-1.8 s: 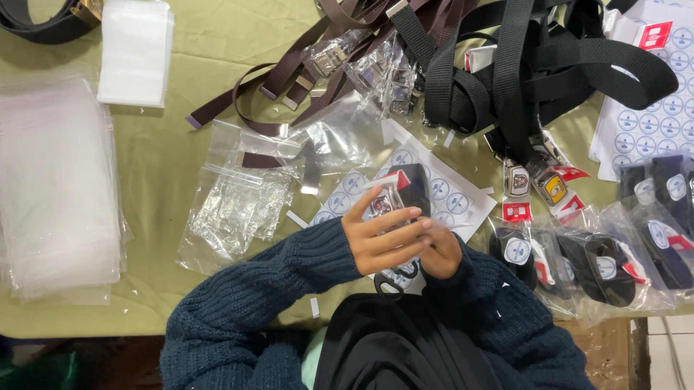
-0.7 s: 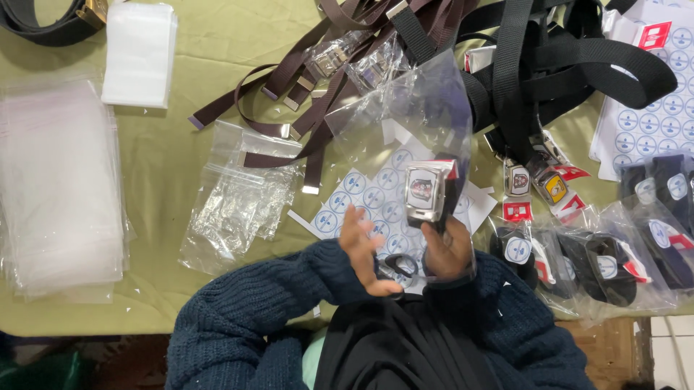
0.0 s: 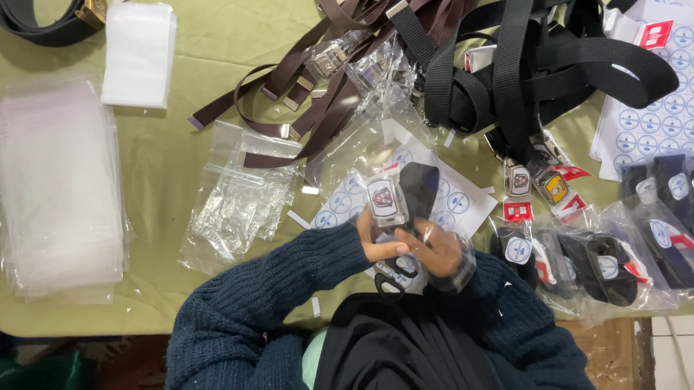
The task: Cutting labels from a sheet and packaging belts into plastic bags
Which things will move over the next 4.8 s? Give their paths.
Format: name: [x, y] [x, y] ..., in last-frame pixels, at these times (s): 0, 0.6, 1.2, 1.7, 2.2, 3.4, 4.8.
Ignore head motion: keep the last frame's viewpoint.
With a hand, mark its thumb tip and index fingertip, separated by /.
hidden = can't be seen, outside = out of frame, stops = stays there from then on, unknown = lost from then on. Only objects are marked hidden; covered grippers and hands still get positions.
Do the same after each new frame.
rolled black belt with silver buckle and red tag: [403, 195] [399, 197] [404, 203] [395, 203] [396, 210] [409, 203] [397, 204]
clear plastic bag: [388, 175] [388, 179] [387, 183] [387, 182] [400, 194] [418, 210] [419, 239]
left hand: [406, 254]/[405, 212] [393, 217]/[397, 185] [383, 233]/[390, 179] [382, 237]/[389, 169] [387, 227]/[398, 176] [398, 251]/[395, 162] [344, 220]/[393, 178]
right hand: [406, 243]/[399, 235] [408, 244]/[396, 235] [417, 235]/[406, 223] [402, 225]/[401, 231] [390, 255]/[395, 227] [402, 242]/[398, 232] [399, 239]/[389, 228]

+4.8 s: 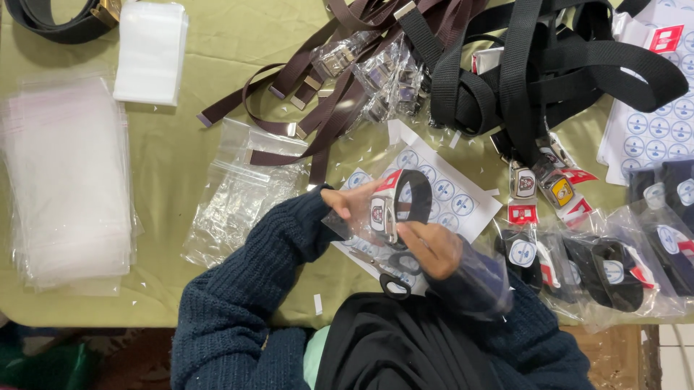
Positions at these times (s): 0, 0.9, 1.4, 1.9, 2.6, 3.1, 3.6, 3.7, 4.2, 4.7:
rolled black belt with silver buckle and red tag: [401, 206] [398, 214] [406, 210] [404, 216] [405, 215] [392, 198] [353, 154] [359, 157] [367, 169] [406, 207]
clear plastic bag: [423, 241] [428, 247] [432, 246] [433, 250] [436, 250] [423, 223] [420, 169] [433, 165] [443, 162] [467, 196]
left hand: [349, 220]/[399, 179] [357, 232]/[407, 179] [362, 243]/[407, 190] [366, 249]/[411, 199] [376, 239]/[406, 199] [381, 233]/[407, 186] [344, 176]/[378, 134] [348, 179]/[376, 136] [377, 209]/[378, 139] [367, 207]/[396, 164]
right hand: [403, 240]/[393, 228] [399, 249]/[382, 236] [401, 242]/[386, 227] [401, 248]/[401, 241] [407, 251]/[397, 245] [409, 241]/[397, 230] [447, 249]/[440, 225] [457, 245]/[455, 224] [455, 222]/[468, 183] [484, 222]/[483, 217]

